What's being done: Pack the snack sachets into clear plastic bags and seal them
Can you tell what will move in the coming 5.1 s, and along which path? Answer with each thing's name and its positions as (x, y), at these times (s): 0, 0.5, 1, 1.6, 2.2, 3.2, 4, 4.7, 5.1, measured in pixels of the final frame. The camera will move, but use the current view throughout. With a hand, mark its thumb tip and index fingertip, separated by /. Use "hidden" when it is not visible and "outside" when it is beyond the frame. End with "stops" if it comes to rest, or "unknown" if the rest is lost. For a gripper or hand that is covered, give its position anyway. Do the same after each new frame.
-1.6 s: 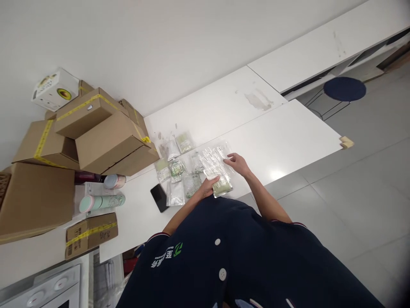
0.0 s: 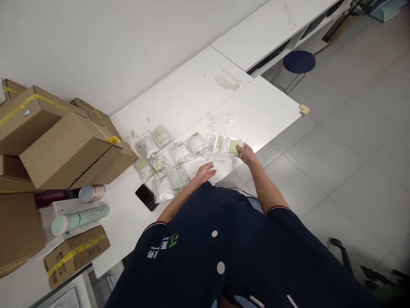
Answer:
green and silver snack sachet: (228, 146) (225, 153) (224, 152) (227, 150) (221, 148) (221, 159) (224, 162) (226, 162) (224, 154)
clear plastic bag: (220, 131) (220, 131) (220, 131) (224, 135) (223, 133) (223, 143) (223, 145) (222, 150) (225, 149)
left hand: (213, 162)/(213, 162) (215, 160)/(214, 158) (214, 160)/(216, 158) (218, 170)/(218, 166) (217, 173)/(217, 170) (213, 166)/(219, 159) (217, 168)/(226, 157) (219, 160)/(222, 159) (212, 151)/(210, 143)
right hand: (235, 146)/(236, 144) (231, 152)/(237, 147) (232, 160)/(226, 154) (232, 146)/(231, 146) (233, 156)/(226, 147) (229, 166)/(225, 157) (232, 169)/(233, 158) (234, 163)/(232, 165) (235, 155)/(234, 159)

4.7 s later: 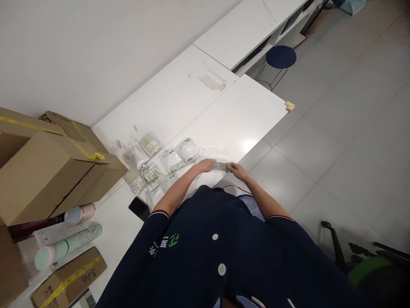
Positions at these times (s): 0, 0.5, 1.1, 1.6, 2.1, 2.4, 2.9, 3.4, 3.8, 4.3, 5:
green and silver snack sachet: (220, 166) (217, 157) (215, 159) (213, 168) (198, 177) (193, 182) (191, 191) (187, 199) (192, 192) (198, 171) (207, 167)
clear plastic bag: (215, 158) (217, 156) (215, 158) (211, 165) (195, 172) (190, 180) (188, 190) (184, 197) (190, 189) (195, 166) (194, 153)
left hand: (212, 165)/(216, 164) (204, 156)/(202, 148) (206, 163)/(207, 155) unknown
right hand: (227, 166)/(226, 168) (228, 157)/(228, 162) (226, 157)/(222, 151) (220, 175)/(218, 170) (202, 161)/(198, 154) (196, 169)/(191, 158) (193, 178)/(193, 176) (183, 181)/(188, 182) (191, 174)/(196, 178) (196, 160)/(198, 160) (188, 138)/(190, 140)

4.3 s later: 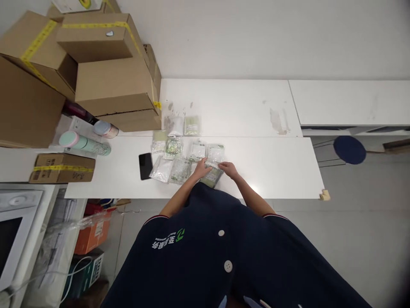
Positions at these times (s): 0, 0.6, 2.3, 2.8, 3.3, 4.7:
green and silver snack sachet: (212, 175) (221, 177) stops
clear plastic bag: (213, 169) (217, 158) (239, 147) stops
green and silver snack sachet: (180, 171) (180, 171) (181, 171) (195, 165) (200, 154) (200, 154)
clear plastic bag: hidden hidden (182, 172) (195, 169) (217, 157) (220, 169)
left hand: (211, 168)/(208, 159) (200, 161)/(199, 164) (178, 181)/(172, 180) (197, 171)/(194, 177) (167, 177)/(165, 181) (211, 168)/(212, 170)
right hand: (217, 165)/(218, 166) (224, 144)/(224, 146) (268, 145)/(261, 147) (205, 164)/(203, 169) (224, 156)/(227, 152) (214, 164)/(211, 155)

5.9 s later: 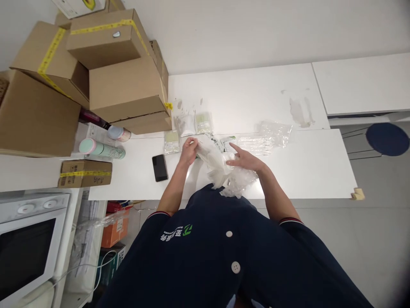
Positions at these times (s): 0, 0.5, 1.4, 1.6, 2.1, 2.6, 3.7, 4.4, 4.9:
pale green snack sachet: (172, 142) (172, 142) (174, 140) (177, 140) (189, 147) (195, 143) hidden hidden hidden
pale green snack sachet: (204, 123) (204, 123) (204, 123) (203, 124) (217, 144) hidden (231, 149) stops
clear plastic bag: (238, 178) (224, 169) hidden hidden hidden hidden hidden hidden hidden
clear plastic bag: hidden hidden (202, 120) (203, 121) (217, 138) (234, 137) (257, 150) (254, 166) (250, 138)
clear plastic bag: hidden hidden hidden hidden hidden (186, 120) hidden (192, 155) (240, 183)
left hand: (198, 138)/(195, 142) (219, 140)/(218, 144) (175, 146)/(170, 144) (180, 147)/(174, 144) (185, 153)/(181, 157) (172, 147)/(171, 145) unknown
right hand: (228, 163)/(228, 145) (216, 149)/(214, 148) (217, 128)/(219, 132) (210, 131)/(211, 133) (221, 129)/(225, 134) (240, 134)/(243, 135) (270, 147)/(260, 142) (271, 158)/(262, 150) (254, 142)/(251, 146)

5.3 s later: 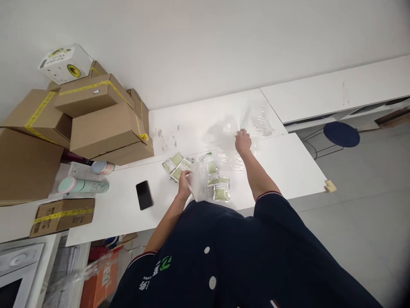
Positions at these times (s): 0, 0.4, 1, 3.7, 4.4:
clear plastic bag: (237, 127) (233, 131) (225, 140) stops
clear plastic bag: (200, 180) (202, 172) (199, 183) (174, 162) (176, 172)
left hand: (189, 169)/(193, 173) (197, 171)/(194, 169) (194, 176)/(194, 172) (169, 173)/(172, 178) (163, 175)/(159, 173)
right hand: (238, 136)/(237, 133) (230, 144)/(231, 138) (201, 178)/(198, 176) (198, 175)/(200, 170) (197, 170)/(198, 173)

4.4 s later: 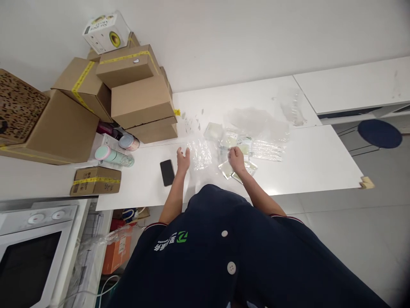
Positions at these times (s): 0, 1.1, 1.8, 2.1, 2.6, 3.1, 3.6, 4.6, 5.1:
clear plastic bag: (201, 152) (190, 159) (194, 158) (194, 158) (194, 158) (194, 158) (193, 156) (189, 159) (188, 159)
green and silver snack sachet: hidden hidden (241, 147) (243, 149) (215, 157) (195, 172) (194, 174) (189, 166) (188, 168)
left hand: (192, 151)/(186, 150) (189, 172)/(194, 175) (203, 177)/(209, 183) unknown
right hand: (229, 147)/(229, 152) (200, 136)/(202, 137) (231, 158)/(237, 149) (238, 165)/(239, 155) (225, 154)/(226, 158) (205, 169)/(203, 170) (202, 177)/(200, 168) (200, 159)/(194, 156) (200, 166)/(192, 164)

